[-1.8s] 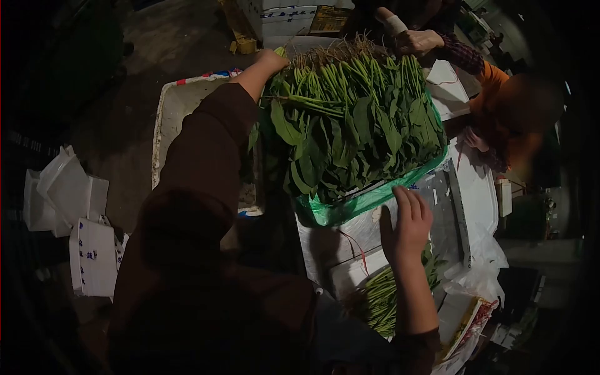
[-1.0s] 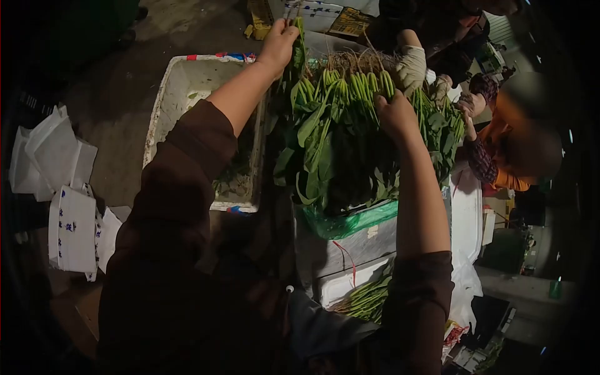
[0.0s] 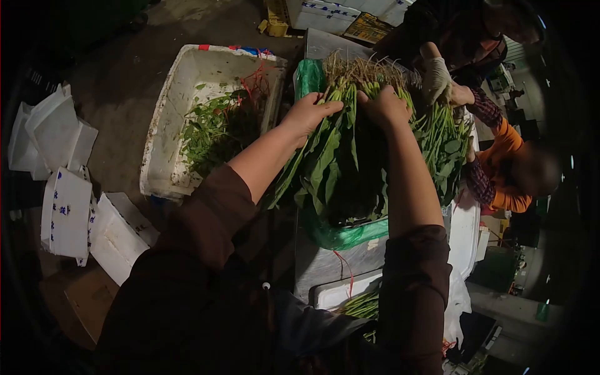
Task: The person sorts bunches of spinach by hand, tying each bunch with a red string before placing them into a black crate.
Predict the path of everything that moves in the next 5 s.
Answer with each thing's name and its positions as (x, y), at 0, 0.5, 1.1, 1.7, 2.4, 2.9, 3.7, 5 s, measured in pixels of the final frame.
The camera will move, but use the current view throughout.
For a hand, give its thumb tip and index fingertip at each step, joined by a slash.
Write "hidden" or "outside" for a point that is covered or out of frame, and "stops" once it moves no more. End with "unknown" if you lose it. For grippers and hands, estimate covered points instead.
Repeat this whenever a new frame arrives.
bunch of spinach with roots: (339, 136) (325, 137) (317, 139) (313, 144) (412, 164) (442, 180) (460, 262) (433, 344)
left hand: (345, 103)/(329, 99) (328, 106)/(306, 99) (290, 114)/(294, 105) (301, 149)/(307, 133) (329, 119)/(326, 108) (369, 99)/(340, 75) (372, 99)/(354, 75) (470, 343)/(471, 329)
right hand: (357, 96)/(383, 94) (327, 102)/(363, 87) (300, 104)/(337, 82) (299, 149)/(324, 103) (415, 155)/(414, 130) (469, 178)/(464, 147) (482, 281)/(487, 252) (426, 358)/(452, 328)

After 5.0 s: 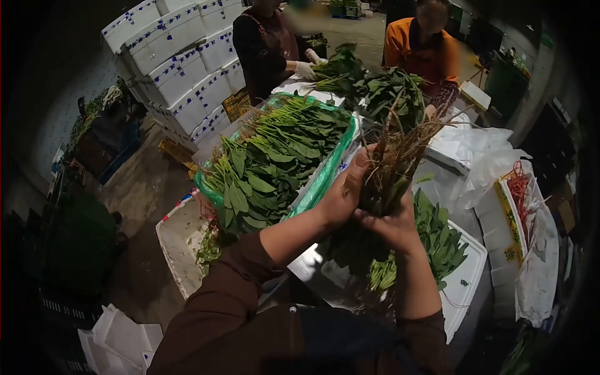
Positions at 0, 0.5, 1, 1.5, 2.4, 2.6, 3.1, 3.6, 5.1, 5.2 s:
bunch of spinach with roots: (377, 202) (442, 218) (427, 251) (406, 254) (399, 255) stops
red string: (332, 239) (332, 239) (332, 239) (332, 239) (344, 246) (336, 239) (337, 239) (344, 243) (339, 228) (337, 226)
left hand: (361, 155)/(384, 147) (446, 187)/(457, 170) (417, 269)/(429, 252) (395, 282)/(400, 262) (341, 249)/(342, 243) (345, 249)/(349, 244) (348, 239)/(349, 240) (349, 239)/(351, 240) (354, 235)/(358, 237) (355, 235)/(358, 236)
right hand: (362, 218)/(371, 171) (452, 216)/(454, 187) (429, 260)/(429, 247) (411, 268)/(403, 258) (445, 317)/(446, 313) (451, 309)/(454, 303) (448, 310)/(452, 308) (437, 294)/(434, 280) (444, 308)/(446, 308) (435, 312)/(439, 313)

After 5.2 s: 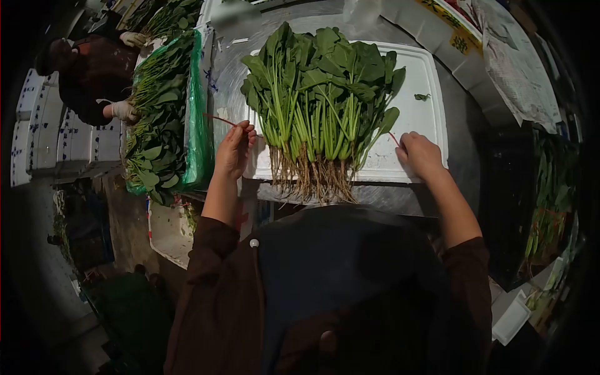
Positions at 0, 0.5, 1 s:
bunch of spinach with roots: (317, 111) (317, 111) (310, 93)
red string: (238, 127) (242, 112) (255, 106)
left hand: (238, 126)/(246, 123) (245, 115)/(254, 115) (254, 109)/(262, 110)
right hand: (401, 149)/(407, 148) (368, 123)/(366, 111) (295, 129)/(290, 126)

